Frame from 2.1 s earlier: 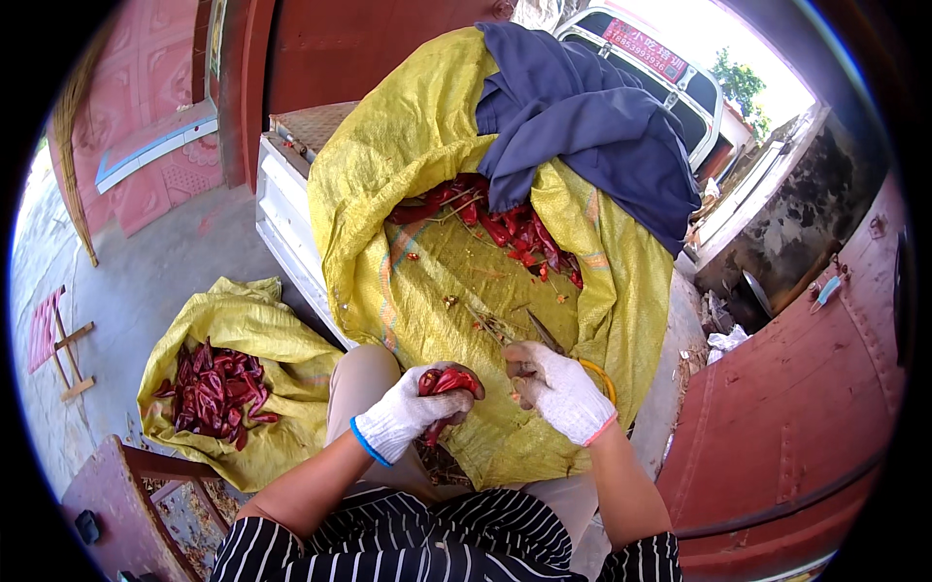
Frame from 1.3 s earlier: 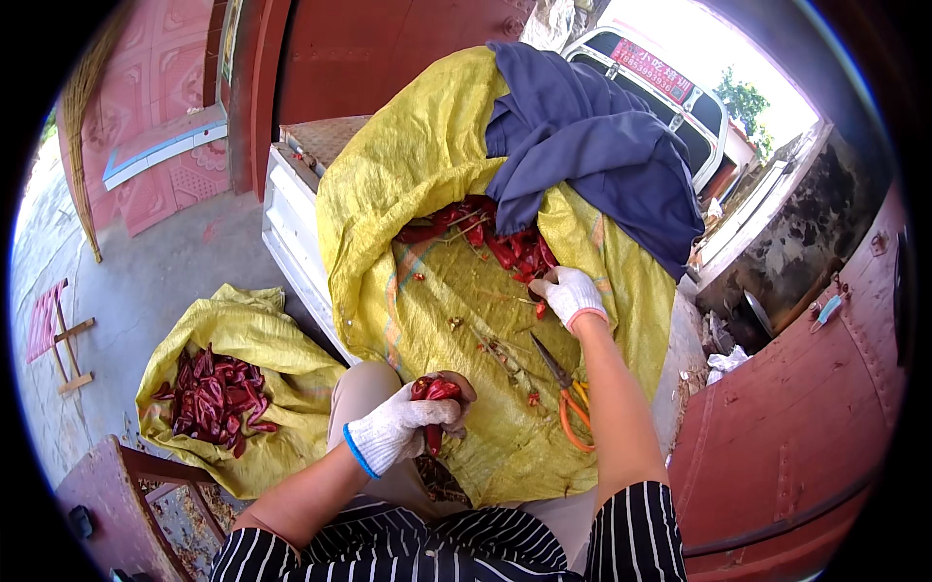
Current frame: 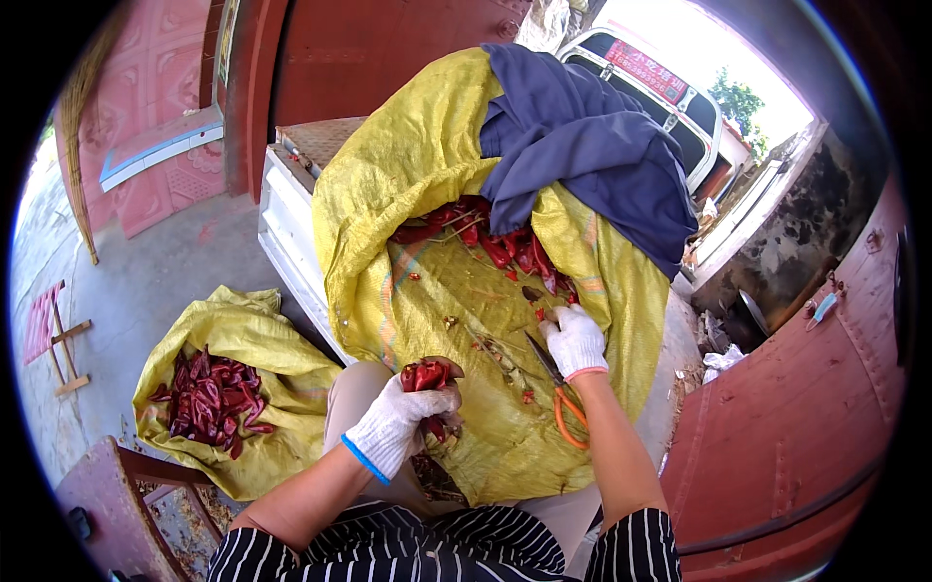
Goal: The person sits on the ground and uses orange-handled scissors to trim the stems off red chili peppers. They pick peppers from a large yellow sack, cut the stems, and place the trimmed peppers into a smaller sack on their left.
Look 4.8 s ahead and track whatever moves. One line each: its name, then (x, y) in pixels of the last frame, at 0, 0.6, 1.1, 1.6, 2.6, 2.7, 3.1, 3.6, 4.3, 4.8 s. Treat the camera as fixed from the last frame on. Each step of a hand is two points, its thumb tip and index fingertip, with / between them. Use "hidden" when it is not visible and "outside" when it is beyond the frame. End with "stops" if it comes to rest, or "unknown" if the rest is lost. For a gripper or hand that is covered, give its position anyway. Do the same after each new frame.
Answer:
bunch of red chili peppers: (427, 384) (422, 382) (411, 373) (313, 350) hidden hidden hidden hidden hidden hidden
broken red chili piece: (542, 314) (449, 391) (462, 400) (483, 424) (439, 421) (418, 427) (348, 421) hidden hidden hidden
left hand: (452, 399)/(454, 372) (458, 392)/(452, 376) (434, 384)/(433, 368) (319, 357)/(322, 346) (333, 371)/(341, 359) (358, 372)/(373, 365) (395, 428)/(391, 416) (258, 396)/(249, 377) (328, 462)/(323, 441) (345, 400)/(346, 383)
right hand: (543, 325)/(551, 322) (464, 414)/(477, 410) (498, 420)/(499, 423) (498, 440)/(507, 434) (469, 434)/(470, 423) (453, 439)/(453, 429) (407, 431)/(405, 431) (488, 471)/(497, 457) (523, 357)/(527, 341) (517, 271)/(525, 265)

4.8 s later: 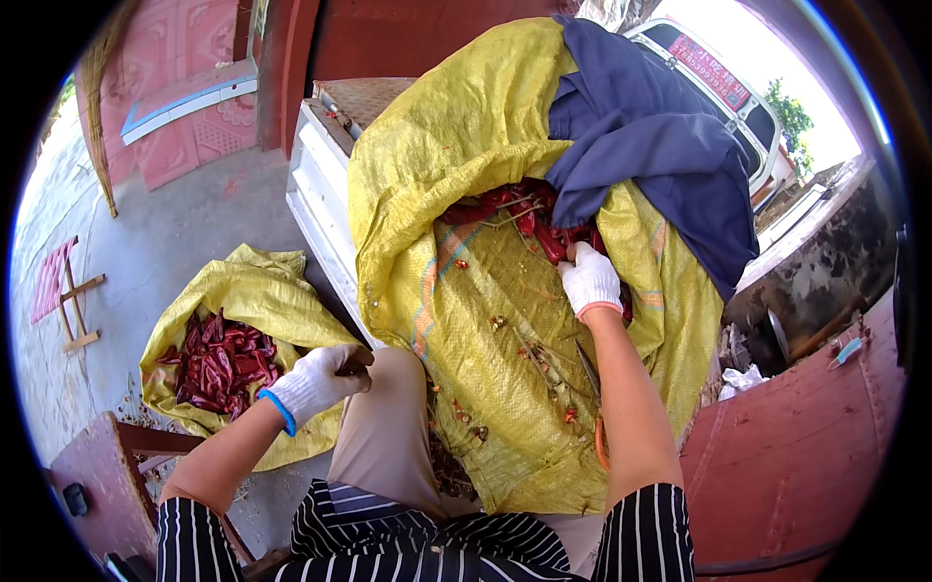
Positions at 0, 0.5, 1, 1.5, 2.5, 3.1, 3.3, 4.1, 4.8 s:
orange-handled scissors: (597, 396) (597, 396) (597, 396) (602, 400) (563, 472) (534, 515) (542, 511) (546, 496) (543, 507)
plump red chili pepper: hidden (552, 248) (531, 407) (496, 424) (496, 429) (499, 447) (492, 450) (486, 459) (492, 469)
left hand: (363, 387)/(366, 367) (487, 390)/(490, 354) (513, 426)/(527, 378) (495, 456)/(506, 438) (492, 448)/(502, 453) (484, 459)/(504, 461) (479, 458)/(503, 446) (480, 457)/(502, 454) (476, 472)/(486, 485)
right hand: (564, 263)/(573, 257) (556, 261)/(565, 261) (553, 428)/(556, 421) (610, 439)/(628, 417) (559, 499)/(587, 466) (510, 550)/(499, 550) (545, 520)/(500, 535) (515, 544)/(566, 481) (522, 532)/(556, 517)

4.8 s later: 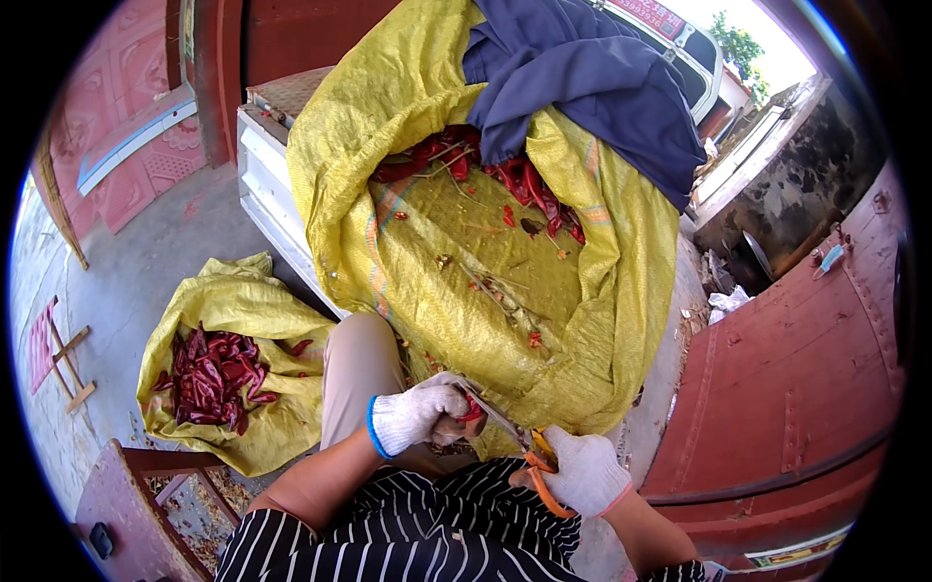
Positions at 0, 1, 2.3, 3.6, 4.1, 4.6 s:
orange-handled scissors: (526, 441) (570, 327) (551, 317) (551, 317) (561, 325) (583, 329)
plump red chili pepper: (470, 410) (476, 371) (455, 345) (461, 365) (456, 360) (454, 356)
left hand: (454, 415)/(469, 429) (474, 400)/(498, 388) (478, 390)/(476, 330) (481, 386)/(486, 374) (475, 383)/(484, 371) (473, 376)/(478, 358)
right hand: (516, 475)/(550, 455) (574, 355)/(602, 350) (479, 360)/(488, 371) (489, 362)/(485, 364) (578, 373)/(588, 341) (593, 380)/(612, 352)

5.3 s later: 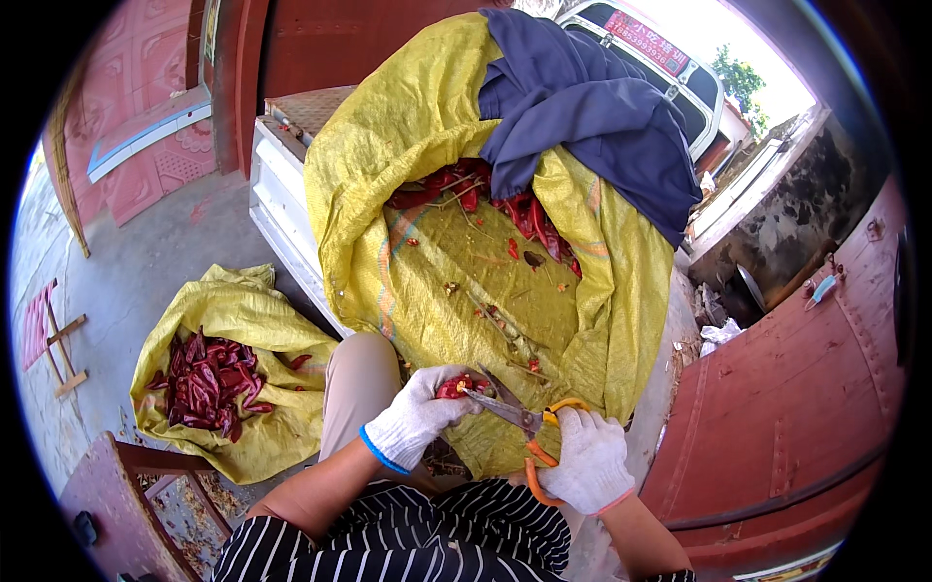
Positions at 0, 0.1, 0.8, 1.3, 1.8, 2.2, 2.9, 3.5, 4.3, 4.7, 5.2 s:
orange-handled scissors: (532, 425) (532, 425) (530, 428) (534, 438) (570, 360) stops
plump red chili pepper: (453, 387) (453, 386) (452, 391) (461, 398) (452, 382) (446, 388) (460, 398) (469, 413) (482, 437) stops
red chili pepper: (478, 386) (478, 384) (476, 390) (487, 405) (478, 386) (472, 391) (485, 406) (493, 421) (503, 445) stops
left hand: (475, 409)/(483, 386) (474, 408)/(483, 385) (473, 413)/(479, 394) (481, 424)/(486, 413) (473, 409)/(479, 392) (472, 420)/(474, 410) (476, 429)/(484, 418) (484, 438)/(492, 431) (495, 462)/(500, 458) stops
right hand: (514, 477)/(563, 419) (514, 476)/(563, 420) (513, 469)/(556, 431) (525, 474)/(560, 453) (579, 384)/(602, 381) (578, 265)/(574, 254) (574, 272)/(580, 253) (623, 295)/(624, 280) (596, 260)/(628, 252) (557, 252)/(573, 235) (578, 291)/(588, 275)

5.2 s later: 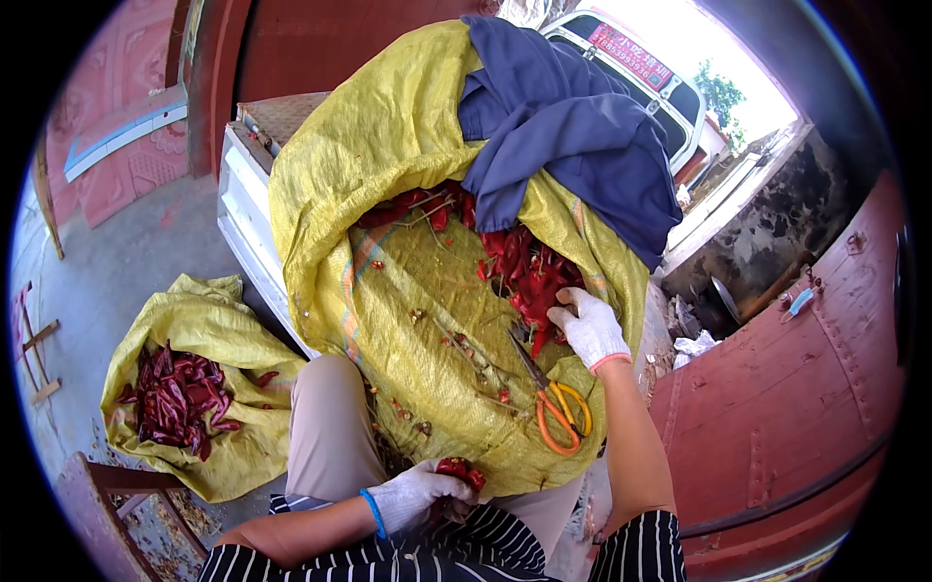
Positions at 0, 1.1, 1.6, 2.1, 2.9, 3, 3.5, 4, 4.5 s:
plump red chili pepper: (453, 469) (433, 437) (430, 428) (427, 433) (436, 438) (431, 434) (425, 435) (425, 446) (425, 424)
red chili pepper: (558, 323) (469, 443) (461, 437) (464, 447) (467, 444) (460, 469) (462, 448) (464, 442) (457, 427)
left hand: (465, 495)/(470, 487) (464, 462)/(447, 438) (462, 460)/(475, 422) (455, 462)/(461, 435) (468, 464)/(476, 440) (452, 459)/(472, 445) (446, 468)/(455, 442) (453, 458)/(451, 435) (456, 448)/(455, 443)
right hand: (550, 315)/(562, 296) (473, 441)/(471, 417) (474, 447)/(476, 428) (480, 432)/(471, 430) (477, 454)/(482, 439) (472, 459)/(476, 444) (477, 440)/(468, 436) (479, 421)/(472, 426) (476, 425)/(472, 424)

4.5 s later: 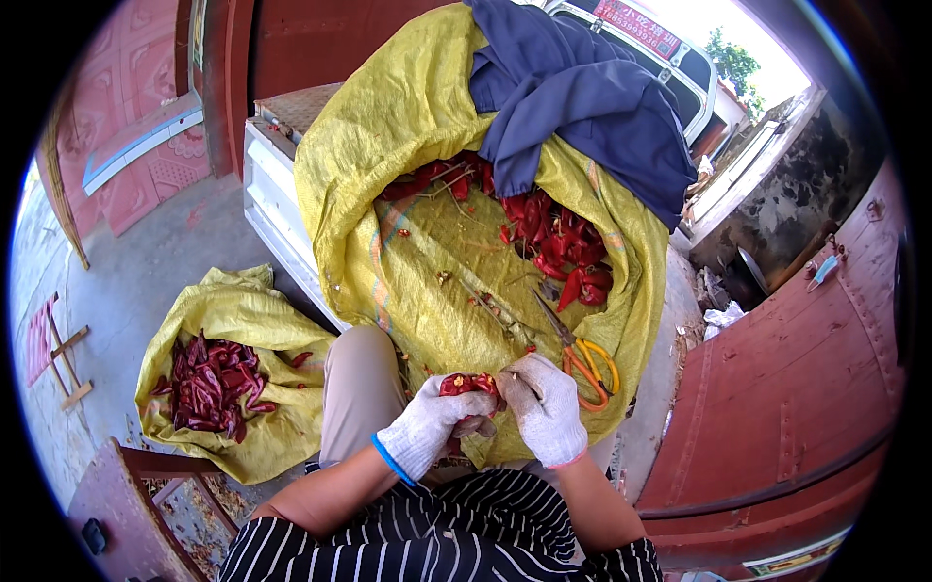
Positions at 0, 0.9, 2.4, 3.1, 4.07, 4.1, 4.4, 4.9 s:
red chili pepper: hidden hidden hidden (556, 267) (473, 341) (470, 343) (469, 364) (475, 382)
left hand: (486, 407)/(486, 402) (469, 402)/(476, 398) (202, 356)/(205, 361) (311, 333)/(315, 324) (470, 353)/(481, 350) (468, 355)/(479, 352) (470, 374)/(477, 376) (477, 387)/(485, 396)
right hand: (505, 382)/(502, 381) (494, 400)/(501, 398) (538, 365)/(542, 357) (552, 280)/(559, 265) (470, 388)/(490, 375) (468, 391)/(489, 377) (482, 374)/(502, 372) (487, 390)/(500, 384)

